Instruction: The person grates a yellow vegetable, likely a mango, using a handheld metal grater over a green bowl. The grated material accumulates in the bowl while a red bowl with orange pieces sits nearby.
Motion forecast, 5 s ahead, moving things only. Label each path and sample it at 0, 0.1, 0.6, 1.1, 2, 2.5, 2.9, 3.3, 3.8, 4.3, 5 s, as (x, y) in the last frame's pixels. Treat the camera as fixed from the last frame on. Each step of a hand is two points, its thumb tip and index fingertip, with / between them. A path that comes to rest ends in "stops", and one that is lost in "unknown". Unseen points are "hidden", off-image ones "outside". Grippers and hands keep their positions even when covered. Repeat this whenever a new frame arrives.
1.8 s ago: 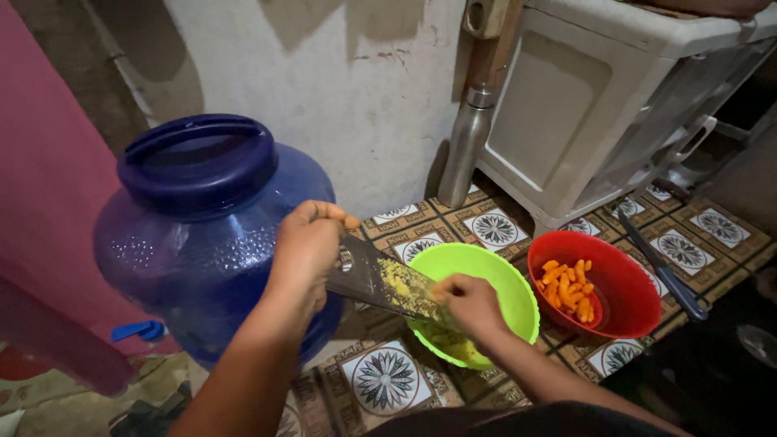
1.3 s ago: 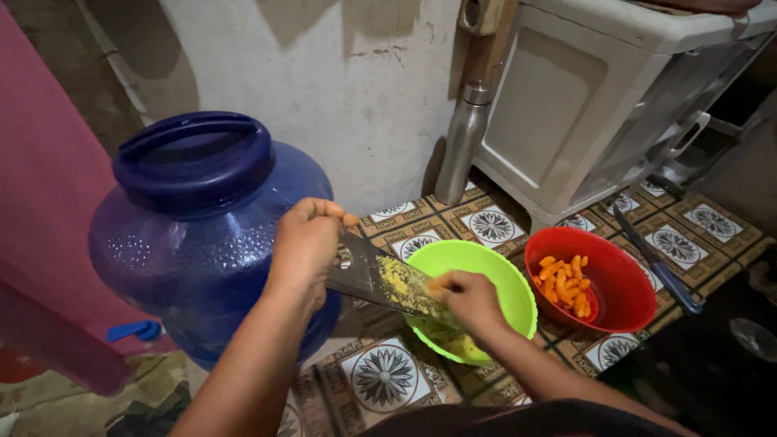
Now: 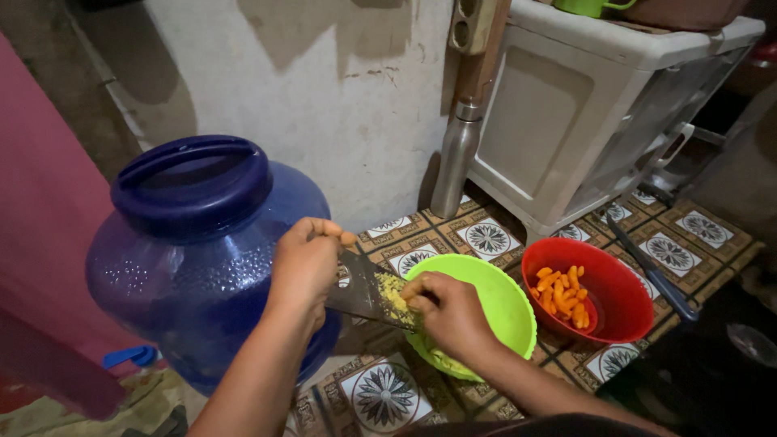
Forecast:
small yellow vegetable piece: (409, 297) (418, 300) (412, 297) (408, 299) (452, 310) (420, 292) (440, 305) (432, 301) (425, 299) (437, 307) (436, 312)
right hand: (422, 305)/(418, 302) (427, 306)/(421, 301) (421, 303)/(416, 299) (415, 306)/(410, 301) (454, 314)/(448, 310) (423, 299)/(421, 296) (439, 303)/(435, 300) (436, 303)/(430, 302) (432, 306)/(428, 309) (438, 310)/(437, 310) (441, 314)/(437, 312)

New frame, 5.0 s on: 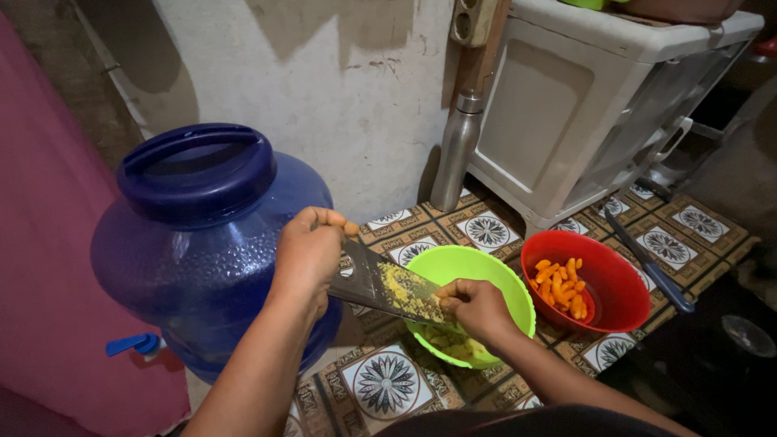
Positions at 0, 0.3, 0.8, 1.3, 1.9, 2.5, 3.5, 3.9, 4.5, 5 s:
small yellow vegetable piece: (438, 300) (436, 299) (435, 297) (427, 292) (439, 299) (417, 288) (426, 291) (428, 292) hidden hidden
right hand: (443, 302)/(439, 300) (440, 301)/(435, 295) (439, 299)/(438, 300) (432, 299)/(428, 296) (437, 300)/(435, 298) (426, 296)/(422, 291) (431, 295)/(427, 294) (436, 299)/(428, 295) (391, 290)/(381, 274) (443, 292)/(420, 265)

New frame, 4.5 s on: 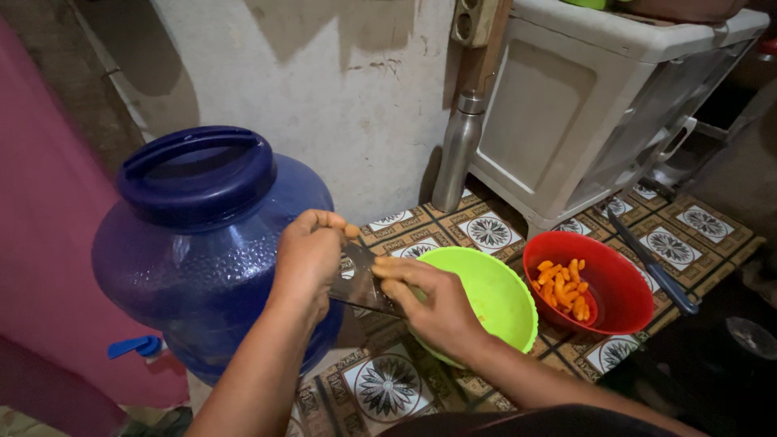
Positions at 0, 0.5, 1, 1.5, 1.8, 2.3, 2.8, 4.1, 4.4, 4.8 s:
flat metal grater: (376, 285) (384, 286) (385, 287) (387, 287) (386, 287) (385, 286) (392, 257) (374, 255) (363, 261) (365, 258)
green plastic bowl: (471, 308) (471, 308) (471, 308) (471, 308) (471, 308) (471, 308) (471, 310) (453, 328) (451, 329) (443, 324)
left hand: (339, 237)/(346, 223) (335, 235)/(345, 221) (339, 240)/(344, 223) (339, 237)/(346, 221) (340, 237)/(346, 222) (336, 236)/(343, 221) (334, 194)/(333, 171) (340, 167)/(343, 139) (334, 178)/(338, 149) (329, 176)/(329, 145)
right hand: (391, 291)/(381, 276) (443, 293)/(420, 266) (475, 324)/(443, 285) (467, 356)/(475, 336) (473, 338)/(455, 302) (482, 334)/(469, 316) (483, 336)/(483, 302) (403, 355)/(411, 335) (416, 356)/(403, 339) (441, 336)/(429, 323)

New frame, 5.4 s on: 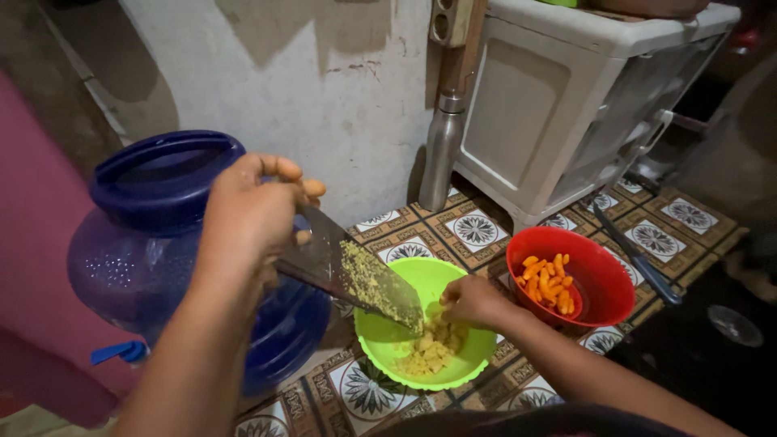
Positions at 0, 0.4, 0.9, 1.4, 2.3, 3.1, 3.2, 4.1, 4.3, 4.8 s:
flat metal grater: (344, 266) (349, 268) (344, 273) (363, 276) (328, 272) (328, 270) (328, 268) (346, 269) (347, 266) (353, 265)
yellow vegetable chunk: (444, 303) (421, 286) (418, 297) (434, 299) (398, 309) (390, 300) (385, 296) (425, 295) (428, 290) (401, 275)
green plastic bowl: (426, 323) (426, 323) (427, 314) (445, 306) (403, 319) (400, 318) (400, 318) (424, 307) (429, 301) (437, 296)
left hand: (300, 195)/(296, 170) (284, 196)/(290, 185) (289, 195)/(304, 203) (311, 208)/(312, 211) (271, 192)/(276, 196) (273, 187)/(280, 191) (273, 188)/(280, 192) (290, 199)/(306, 199) (314, 198)/(312, 204) (313, 233)/(323, 210)
right hand: (445, 319)/(444, 300) (419, 286)/(415, 283) (419, 297)/(414, 294) (435, 303)/(434, 302) (397, 314)/(397, 308) (381, 298)/(385, 298) (381, 294)/(384, 292) (422, 298)/(422, 294) (426, 294)/(428, 293) (401, 277)/(400, 275)

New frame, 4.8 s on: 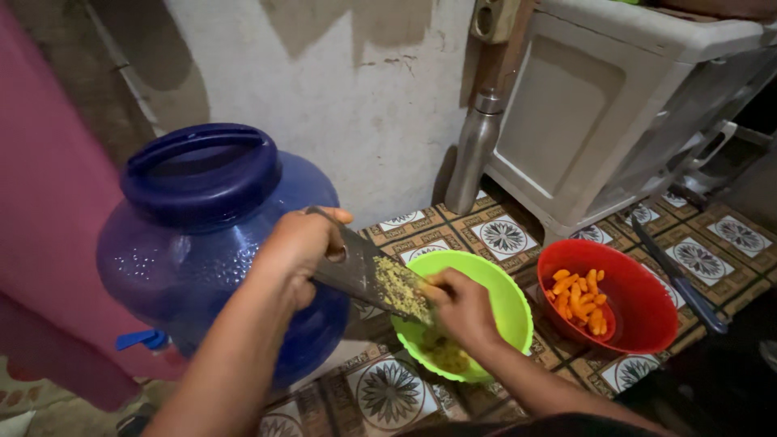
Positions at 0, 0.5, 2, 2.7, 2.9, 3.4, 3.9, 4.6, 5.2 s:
yellow vegetable chunk: (426, 288) (419, 286) (414, 288) (458, 303) (404, 283) (403, 279) (402, 281) (436, 287) (415, 285)
right hand: (426, 290)/(425, 287) (421, 290)/(424, 287) (417, 295)/(421, 292) (449, 304)/(453, 303) (412, 292)/(412, 286) (409, 289)/(409, 285) (411, 292)/(411, 287) (436, 291)/(434, 284) (420, 286)/(424, 283)

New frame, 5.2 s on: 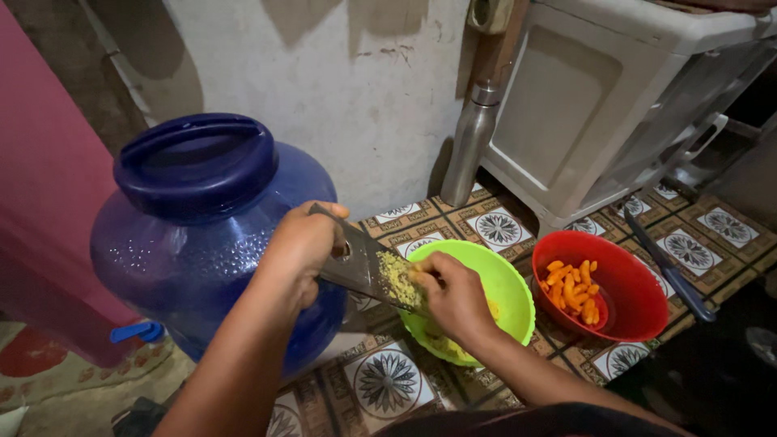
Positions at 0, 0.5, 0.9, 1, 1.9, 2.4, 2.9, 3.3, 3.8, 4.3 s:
yellow vegetable chunk: (414, 276) (418, 276) (412, 269) (421, 274) (413, 271) (414, 270) (417, 271) (442, 284) (445, 286) (453, 284)
right hand: (419, 277)/(422, 274) (420, 281)/(420, 277) (420, 277)/(423, 272) (424, 276)/(428, 272) (416, 278)/(418, 275) (416, 274)/(420, 274) (424, 274)/(422, 271) (439, 282)/(441, 279) (439, 283)/(439, 283) (450, 290)/(450, 286)

